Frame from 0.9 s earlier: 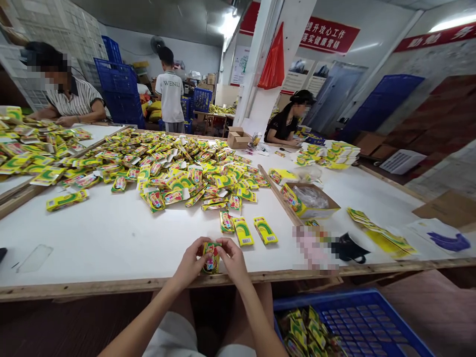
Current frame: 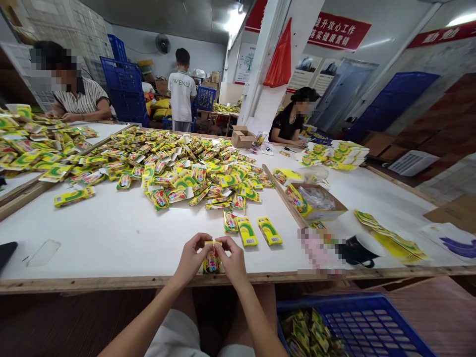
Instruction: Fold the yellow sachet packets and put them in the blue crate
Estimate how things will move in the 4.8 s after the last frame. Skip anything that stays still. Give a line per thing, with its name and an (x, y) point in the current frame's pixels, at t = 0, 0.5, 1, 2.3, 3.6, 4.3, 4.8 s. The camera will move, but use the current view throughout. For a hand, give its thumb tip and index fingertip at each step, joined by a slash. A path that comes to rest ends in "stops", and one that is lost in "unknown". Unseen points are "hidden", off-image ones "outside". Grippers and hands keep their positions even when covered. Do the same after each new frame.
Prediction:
yellow sachet packet: (212, 258) (212, 258) (291, 291) hidden hidden hidden hidden
yellow sachet packet: (247, 232) (247, 232) (247, 232) (214, 258) (220, 258) hidden hidden
yellow sachet packet: (178, 194) (178, 194) (178, 194) (178, 194) (178, 194) (180, 201) (207, 259)
left hand: (212, 243)/(213, 240) (212, 242)/(213, 244) (208, 246)/(208, 241) (209, 248)/(209, 238) (212, 245)/(215, 238) (183, 204)/(185, 194) (205, 249)/(208, 243)
right hand: (216, 242)/(215, 242) (217, 240)/(217, 245) (285, 263)/(284, 263) (218, 251)/(219, 240) (228, 247)/(228, 247) unknown

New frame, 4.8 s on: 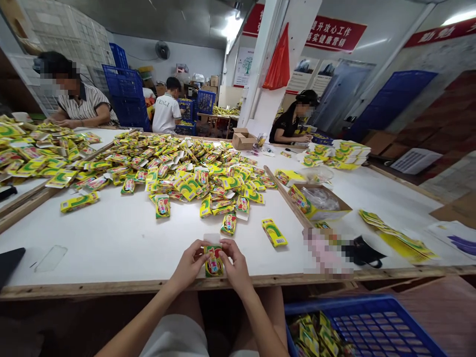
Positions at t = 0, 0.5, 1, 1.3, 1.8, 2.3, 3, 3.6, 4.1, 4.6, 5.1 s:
yellow sachet packet: (213, 262) (216, 259) (219, 263) (218, 262) (218, 264) (238, 258) (240, 257) (240, 258) (251, 260) hidden hidden
left hand: (211, 252)/(214, 246) (216, 249)/(218, 243) (216, 251)/(221, 245) (217, 243)/(219, 246) (215, 254)/(219, 247) (217, 255)/(220, 253) stops
right hand: (220, 250)/(220, 242) (225, 244)/(224, 239) (224, 250)/(220, 246) (223, 243)/(220, 244) (228, 252)/(224, 250) (247, 251)/(245, 247) (249, 251)/(247, 245) (249, 252)/(248, 245) (254, 253)/(254, 247) unknown

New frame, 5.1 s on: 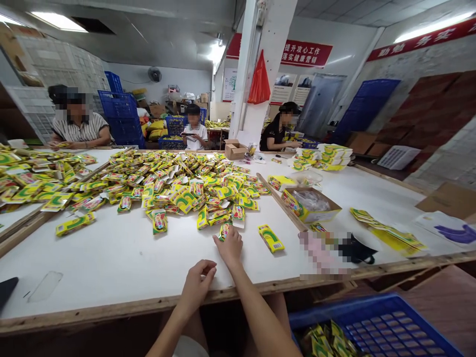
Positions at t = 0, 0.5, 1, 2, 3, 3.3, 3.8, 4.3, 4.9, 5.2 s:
yellow sachet packet: (225, 231) (212, 259) (214, 270) (217, 269) hidden hidden hidden hidden hidden hidden
yellow sachet packet: (203, 218) (203, 218) (203, 218) (203, 218) (207, 246) (215, 265) (216, 267) (217, 270) (216, 271) (249, 273)
left hand: (215, 268)/(218, 267) (208, 257)/(200, 244) (210, 258)/(214, 255) (215, 258)/(217, 256) (203, 248)/(195, 237) (211, 261)/(205, 247) (213, 257)/(215, 253) (214, 257)/(216, 255) (214, 259)/(218, 258) (194, 246)/(191, 233)
right hand: (220, 236)/(229, 227) (212, 276)/(217, 251) (220, 257)/(216, 257) (218, 257)/(216, 258) (229, 261)/(231, 253) (220, 260)/(221, 247) (220, 253)/(218, 254) (219, 257)/(216, 255) (220, 258)/(216, 258) (256, 266)/(253, 263)

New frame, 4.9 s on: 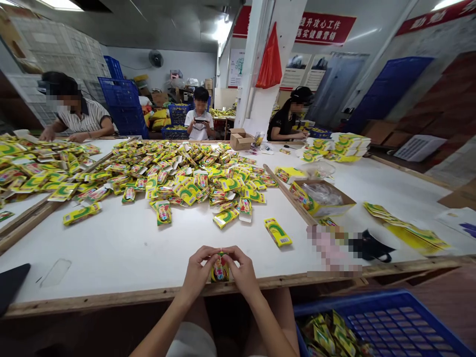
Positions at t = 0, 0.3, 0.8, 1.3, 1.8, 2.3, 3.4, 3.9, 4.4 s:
yellow sachet packet: (220, 268) (257, 272) hidden hidden hidden hidden hidden hidden hidden
yellow sachet packet: (164, 213) (164, 213) (186, 229) (216, 266) (215, 270) (215, 268) hidden hidden hidden
yellow sachet packet: (225, 217) (225, 217) (225, 217) (225, 217) (225, 217) (225, 217) (219, 259) (218, 265) (218, 265)
left hand: (218, 253)/(223, 251) (197, 238)/(195, 225) (186, 232)/(177, 220) (214, 260)/(215, 249) (212, 255)/(215, 251) (212, 252)/(214, 251) (217, 257)/(212, 242) (216, 252)/(216, 244) (216, 248)/(217, 250)
right hand: (224, 252)/(220, 252) (263, 263)/(259, 259) (262, 268)/(260, 263) (223, 254)/(218, 249) (219, 252)/(215, 251) (217, 250)/(214, 252) (228, 251)/(228, 242) (223, 247)/(219, 243) (221, 246)/(219, 248)

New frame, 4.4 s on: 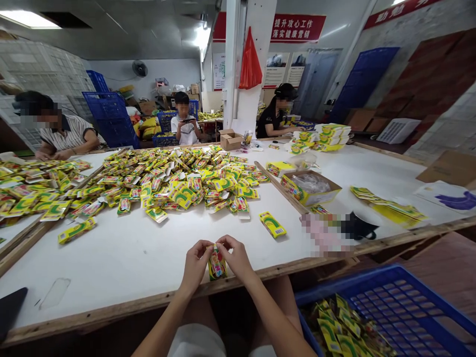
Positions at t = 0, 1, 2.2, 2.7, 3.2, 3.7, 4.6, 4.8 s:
yellow sachet packet: (156, 213) (201, 246) (220, 263) (221, 262) hidden hidden hidden hidden
bunch of yellow sachet packets: (212, 187) (212, 187) (212, 187) (212, 187) (212, 187) (204, 190) (215, 218) (216, 221)
left hand: (213, 247)/(214, 249) (193, 239)/(194, 233) (218, 251)/(219, 248) (219, 259)/(223, 256) (159, 198)/(161, 196) (175, 174)/(167, 170) (184, 206)/(184, 200) (194, 226)/(193, 222)
right hand: (218, 245)/(216, 247) (237, 256)/(234, 250) (225, 247)/(221, 249) (224, 254)/(220, 254) (292, 233)/(292, 226) (218, 165)/(224, 163) (231, 194)/(230, 188) (220, 218)/(221, 218)

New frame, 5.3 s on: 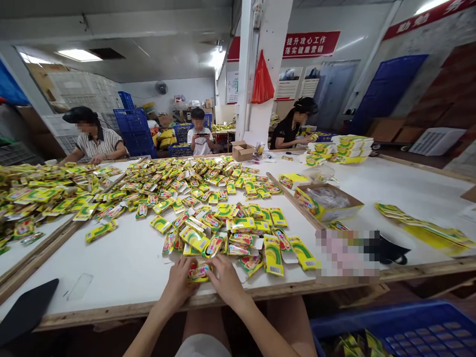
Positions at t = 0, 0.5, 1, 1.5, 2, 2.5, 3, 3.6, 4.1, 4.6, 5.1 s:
yellow sachet packet: (199, 270) (217, 265) (219, 273) (219, 272) (237, 274) hidden hidden hidden hidden hidden hidden
yellow sachet packet: (215, 245) (215, 245) (215, 245) (215, 245) (215, 245) (215, 246) (221, 271) (217, 273) (217, 273) (300, 291) hidden
yellow sachet packet: hidden hidden (180, 239) (180, 239) (180, 239) (180, 239) (180, 239) (180, 239) (180, 239) (175, 240) (181, 253)
left hand: (195, 280)/(199, 261) (214, 263)/(213, 250) (213, 260)/(212, 250) (218, 258)/(219, 257) (214, 261)/(217, 251) (213, 259)/(206, 249) (216, 263)/(215, 251) (213, 260)/(214, 258) (211, 259)/(213, 257) (182, 246)/(174, 237) (186, 251)/(175, 237)
right hand: (209, 269)/(206, 265) (219, 269)/(222, 248) (224, 256)/(221, 250) (223, 255)/(221, 255) (243, 263)/(240, 263) (259, 271)/(258, 273) (228, 266)/(225, 256) (220, 259)/(216, 257) (218, 257)/(216, 258) (301, 277)/(301, 274) (237, 273)/(233, 267)

